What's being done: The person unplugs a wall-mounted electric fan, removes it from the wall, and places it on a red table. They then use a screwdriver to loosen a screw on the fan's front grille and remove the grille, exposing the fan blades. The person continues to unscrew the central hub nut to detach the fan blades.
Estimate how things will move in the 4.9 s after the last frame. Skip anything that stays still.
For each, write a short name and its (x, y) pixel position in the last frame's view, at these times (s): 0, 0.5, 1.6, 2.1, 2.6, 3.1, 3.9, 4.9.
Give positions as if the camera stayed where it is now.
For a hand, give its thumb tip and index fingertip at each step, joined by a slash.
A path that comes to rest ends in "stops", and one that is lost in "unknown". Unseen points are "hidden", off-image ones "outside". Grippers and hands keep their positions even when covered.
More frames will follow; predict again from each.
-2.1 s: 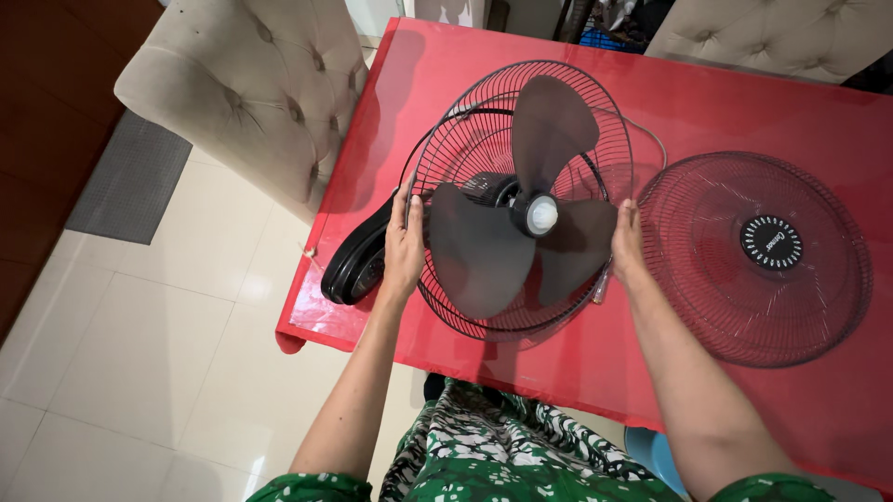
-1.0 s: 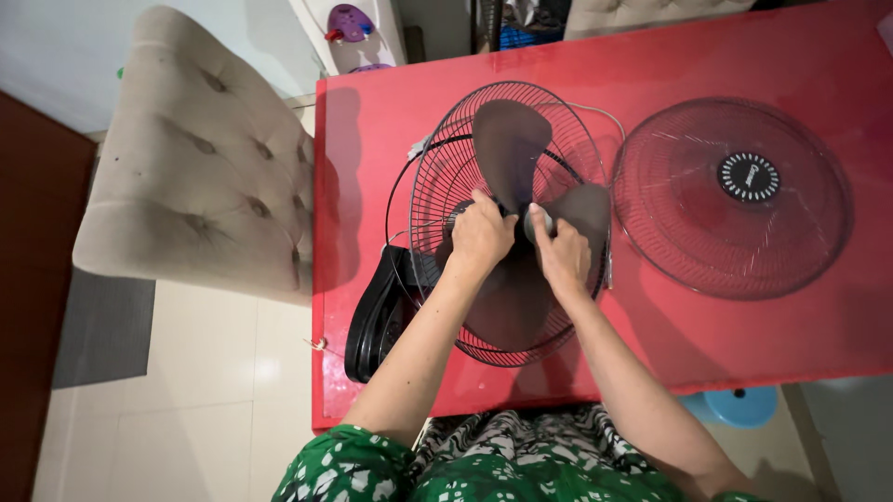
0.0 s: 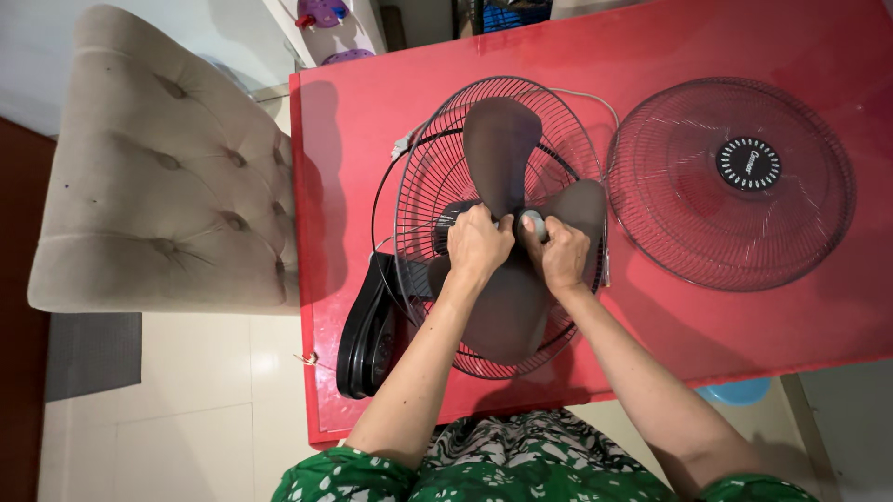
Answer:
right hand: (525, 216)/(547, 239) (528, 211)/(540, 229) (518, 228)/(540, 216) (530, 204)/(542, 231) (532, 238)/(532, 209) (518, 218)/(544, 223) (530, 234)/(541, 222) (533, 240)/(532, 213)

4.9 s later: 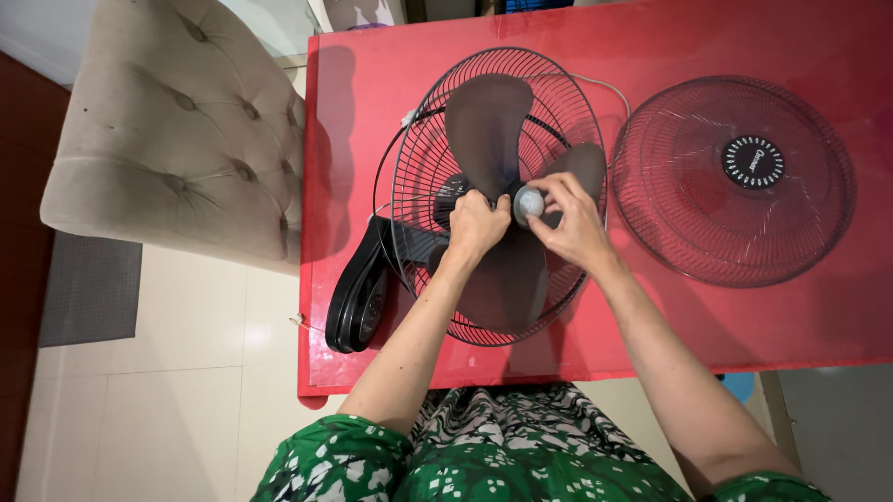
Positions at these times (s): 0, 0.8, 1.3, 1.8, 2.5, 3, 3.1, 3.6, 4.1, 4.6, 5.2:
right hand: (534, 213)/(535, 186) (533, 200)/(548, 197) (539, 201)/(556, 200) (533, 218)/(541, 195) (530, 205)/(542, 197) (533, 216)/(531, 190) (529, 211)/(537, 192) (531, 213)/(536, 192) (531, 213)/(537, 192) (533, 209)/(549, 201) (533, 214)/(548, 190)

